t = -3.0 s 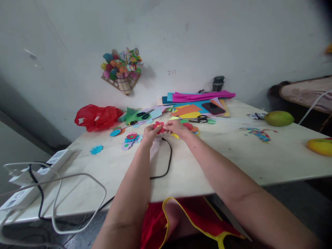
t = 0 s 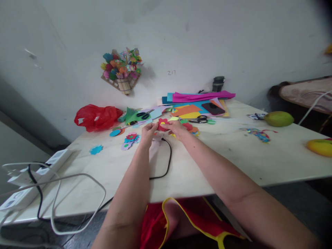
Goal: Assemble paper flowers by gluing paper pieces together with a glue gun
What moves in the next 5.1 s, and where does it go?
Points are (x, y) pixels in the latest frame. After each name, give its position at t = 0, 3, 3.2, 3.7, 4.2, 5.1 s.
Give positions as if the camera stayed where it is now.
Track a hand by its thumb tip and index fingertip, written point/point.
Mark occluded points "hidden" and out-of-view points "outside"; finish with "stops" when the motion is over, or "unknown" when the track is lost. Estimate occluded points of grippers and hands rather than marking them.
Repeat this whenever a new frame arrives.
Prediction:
red paper flower with yellow center: (163, 124) (133, 134) stops
plain red paper flower: (188, 127) (188, 127) (188, 127) (188, 128) (188, 118) (167, 116)
left hand: (159, 122)/(157, 128) (153, 124)/(152, 126) (162, 126)/(159, 128) (170, 130)/(168, 132) (169, 130)/(169, 133) (164, 122)/(168, 128)
right hand: (161, 125)/(163, 126) (185, 121)/(186, 122) (190, 123)/(189, 123) (191, 127)/(189, 125) (193, 117)/(192, 119) (172, 113)/(173, 118)

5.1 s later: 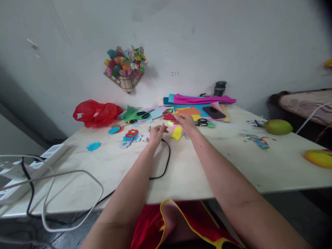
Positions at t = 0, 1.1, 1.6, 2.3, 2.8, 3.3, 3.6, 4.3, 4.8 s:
plain red paper flower: (169, 117) (168, 125) (172, 127) (168, 126) (167, 127) (164, 123) stops
small yellow paper sheet: (177, 133) (177, 133) (177, 133) (177, 133) (176, 133) (174, 130) (170, 131) (167, 132) (167, 130)
left hand: (164, 123)/(168, 129) (169, 123)/(165, 127) (173, 124)/(168, 129) (169, 123)/(165, 128) (167, 126)/(167, 122) (167, 124)/(167, 123) (170, 125)/(169, 128) (168, 125)/(167, 130) (167, 127)/(167, 129)
right hand: (174, 114)/(174, 119) (170, 120)/(173, 124) unknown

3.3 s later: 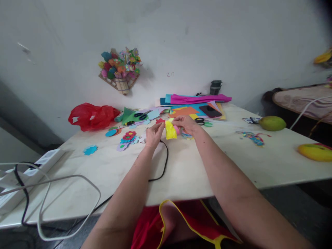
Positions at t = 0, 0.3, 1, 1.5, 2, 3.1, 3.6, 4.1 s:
small yellow paper sheet: (171, 130) (167, 132) (165, 132) (164, 130) (165, 130) (166, 132) (167, 135) (168, 135)
left hand: (164, 125)/(164, 124) (167, 126)/(167, 129) (165, 126)/(164, 130) (164, 128)/(164, 130) (166, 128)/(165, 128) (166, 130)/(166, 130) stops
right hand: (171, 123)/(174, 123) (167, 125)/(171, 124) (166, 124)/(166, 123) (167, 125)/(166, 125) (168, 124)/(168, 126) (166, 128)/(169, 128) (168, 127)/(168, 127) (172, 116)/(175, 119)

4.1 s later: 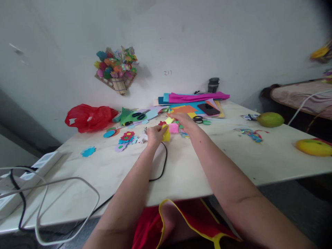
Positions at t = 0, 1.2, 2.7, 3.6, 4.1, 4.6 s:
small yellow paper sheet: (166, 134) (166, 135) (172, 136) stops
left hand: (167, 126)/(165, 131) (168, 128)/(166, 132) (173, 130)/(171, 128) (168, 125)/(168, 123) (166, 124)/(165, 122) (165, 123)/(166, 122)
right hand: (170, 115)/(173, 118) (168, 123)/(170, 124) (171, 117)/(173, 118) (171, 118)/(174, 118) (171, 116)/(173, 116) (170, 113)/(174, 117)

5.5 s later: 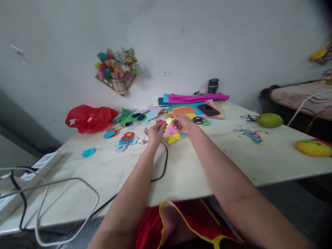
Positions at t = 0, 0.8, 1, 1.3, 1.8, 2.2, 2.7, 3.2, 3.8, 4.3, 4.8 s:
left hand: (165, 123)/(166, 123) (165, 124)/(165, 123) (165, 124)/(166, 124) (164, 124)/(166, 124) (164, 125)/(165, 124) (164, 123)/(164, 123) (163, 124)/(157, 119) (159, 122)/(159, 126) stops
right hand: (170, 114)/(172, 118) (168, 117)/(171, 118) (168, 116)/(171, 118) (170, 115)/(172, 117) (168, 118)/(170, 118) (169, 114)/(171, 119) (169, 115)/(171, 121) (168, 117)/(171, 123) (169, 121)/(171, 124) stops

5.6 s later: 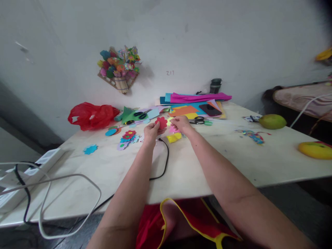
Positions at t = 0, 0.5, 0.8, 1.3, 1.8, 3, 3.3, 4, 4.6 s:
plain red paper flower: (161, 124) (160, 123) (157, 124) (157, 124) (157, 124) (157, 124) (157, 124) (156, 123) (153, 123)
left hand: (162, 120)/(160, 126) (160, 120)/(159, 125) (157, 120)/(157, 126) (157, 121)/(157, 126) (156, 121)/(156, 126) (156, 121)/(156, 126) (156, 121)/(156, 125) (155, 120)/(155, 125) (152, 119)/(152, 124)

